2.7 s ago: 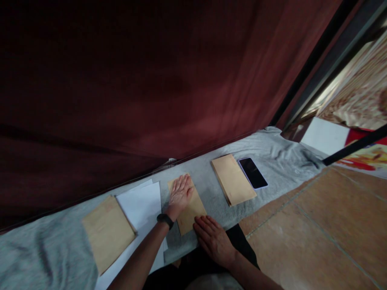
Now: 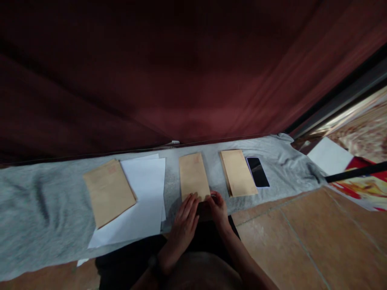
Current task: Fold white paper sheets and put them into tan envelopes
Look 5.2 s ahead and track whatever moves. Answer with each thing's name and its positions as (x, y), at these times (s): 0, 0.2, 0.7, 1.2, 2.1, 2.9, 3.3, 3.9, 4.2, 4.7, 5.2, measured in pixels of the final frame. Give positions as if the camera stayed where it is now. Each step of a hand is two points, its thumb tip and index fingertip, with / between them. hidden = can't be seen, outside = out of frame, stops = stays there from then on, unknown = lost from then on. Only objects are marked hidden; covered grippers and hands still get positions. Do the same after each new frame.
left hand: (195, 216)/(199, 200) (191, 218)/(200, 201) (195, 218)/(200, 202) (195, 190)/(199, 178) (201, 185)/(207, 175) (196, 221)/(199, 201) (193, 220)/(196, 201) (196, 222)/(198, 203) (196, 223)/(198, 203) (196, 223)/(197, 202) (193, 219)/(197, 202)
right hand: (208, 196)/(208, 195) (205, 200)/(204, 200) (197, 212)/(193, 200) (199, 218)/(195, 203) (199, 216)/(194, 203) (204, 215)/(200, 202) (191, 219)/(190, 202) (200, 194)/(196, 180) (199, 177)/(198, 166) (201, 185)/(200, 173) (198, 221)/(195, 203)

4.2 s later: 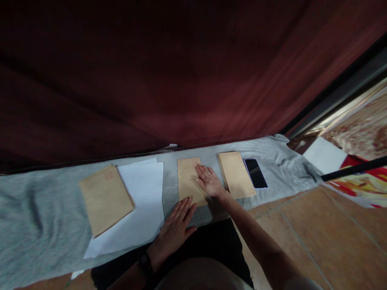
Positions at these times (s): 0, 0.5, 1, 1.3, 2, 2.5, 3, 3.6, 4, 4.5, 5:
left hand: (195, 227)/(196, 206) (195, 227)/(196, 206) (192, 223)/(195, 206) (194, 190)/(195, 177) (199, 187)/(203, 176) (200, 213)/(201, 194) (197, 227)/(197, 204) (196, 225)/(199, 206) (196, 226)/(199, 207) (197, 225)/(197, 206) (194, 224)/(196, 205)
right hand: (198, 180)/(196, 169) (200, 188)/(198, 176) (197, 225)/(194, 207) (198, 220)/(194, 205) (199, 218)/(194, 205) (199, 219)/(194, 207) (201, 218)/(196, 205) (203, 197)/(198, 185) (200, 176)/(197, 168) (199, 197)/(198, 184) (197, 222)/(196, 205)

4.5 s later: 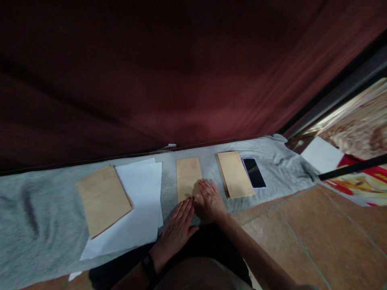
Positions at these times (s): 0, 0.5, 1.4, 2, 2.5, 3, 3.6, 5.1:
left hand: (196, 225)/(196, 206) (193, 224)/(195, 204) (194, 224)/(196, 203) (192, 226)/(191, 206) (190, 224)/(191, 205) (181, 222)/(192, 207) (187, 224)/(192, 207) (193, 219)/(192, 206)
right hand: (198, 197)/(196, 184) (196, 222)/(195, 205) (195, 220)/(194, 205) (201, 217)/(199, 203) (202, 216)/(199, 202) (202, 216)/(199, 202) (200, 216)/(200, 203) (201, 218)/(193, 208)

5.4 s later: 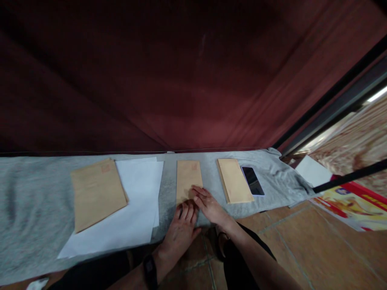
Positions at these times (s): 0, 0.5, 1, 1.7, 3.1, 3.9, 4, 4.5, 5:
left hand: (200, 226)/(195, 206) (201, 232)/(199, 206) (194, 223)/(200, 206) (200, 234)/(201, 207) (196, 200)/(197, 188) (202, 184)/(202, 174) (202, 190)/(204, 179) (196, 225)/(199, 204) (187, 232)/(184, 205)
right hand: (195, 198)/(189, 190) (191, 180)/(191, 168) (183, 179)/(183, 167) (179, 189)/(175, 180) (195, 225)/(197, 207) (193, 226)/(195, 206) (193, 226)/(195, 206) stops

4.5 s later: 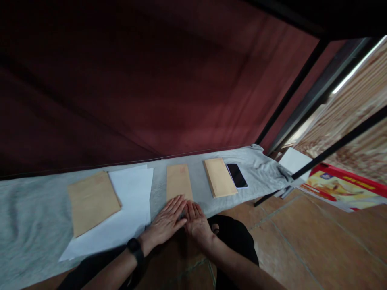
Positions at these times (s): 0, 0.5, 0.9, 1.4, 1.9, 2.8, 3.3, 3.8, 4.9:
tan envelope: (180, 185) (179, 185) (179, 185) (178, 183) (178, 185) (176, 185) (177, 186) (178, 185) (189, 175)
left hand: (185, 221)/(187, 202) (177, 228)/(174, 205) (186, 227)/(185, 204) (183, 230)/(181, 206) (182, 227)/(176, 205) (182, 221)/(182, 205) (181, 217)/(182, 205) (170, 207)/(171, 194) (173, 193)/(178, 190)
right hand: (184, 221)/(185, 207) (186, 223)/(185, 206) (187, 225)/(186, 207) (185, 219)/(184, 205) (188, 219)/(190, 204) (184, 219)/(183, 205) (189, 211)/(185, 208) (190, 211)/(184, 204) (193, 194)/(191, 198)

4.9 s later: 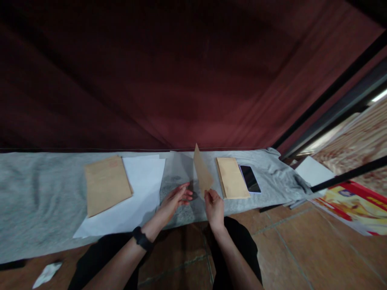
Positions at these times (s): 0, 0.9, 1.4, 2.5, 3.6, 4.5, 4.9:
tan envelope: (203, 171) (191, 180) (191, 180) (192, 179) (190, 179) stops
left hand: (186, 188)/(189, 185) (187, 197)/(182, 186) (194, 178)/(196, 169) (201, 193)/(206, 184) (200, 221)/(204, 208) (201, 219)/(207, 209) (200, 218)/(207, 205)
right hand: (205, 192)/(202, 195) (194, 209)/(191, 199) (192, 217)/(191, 199) (198, 214)/(193, 206) (184, 194)/(179, 186) (187, 176)/(192, 166) (190, 177)/(195, 167)

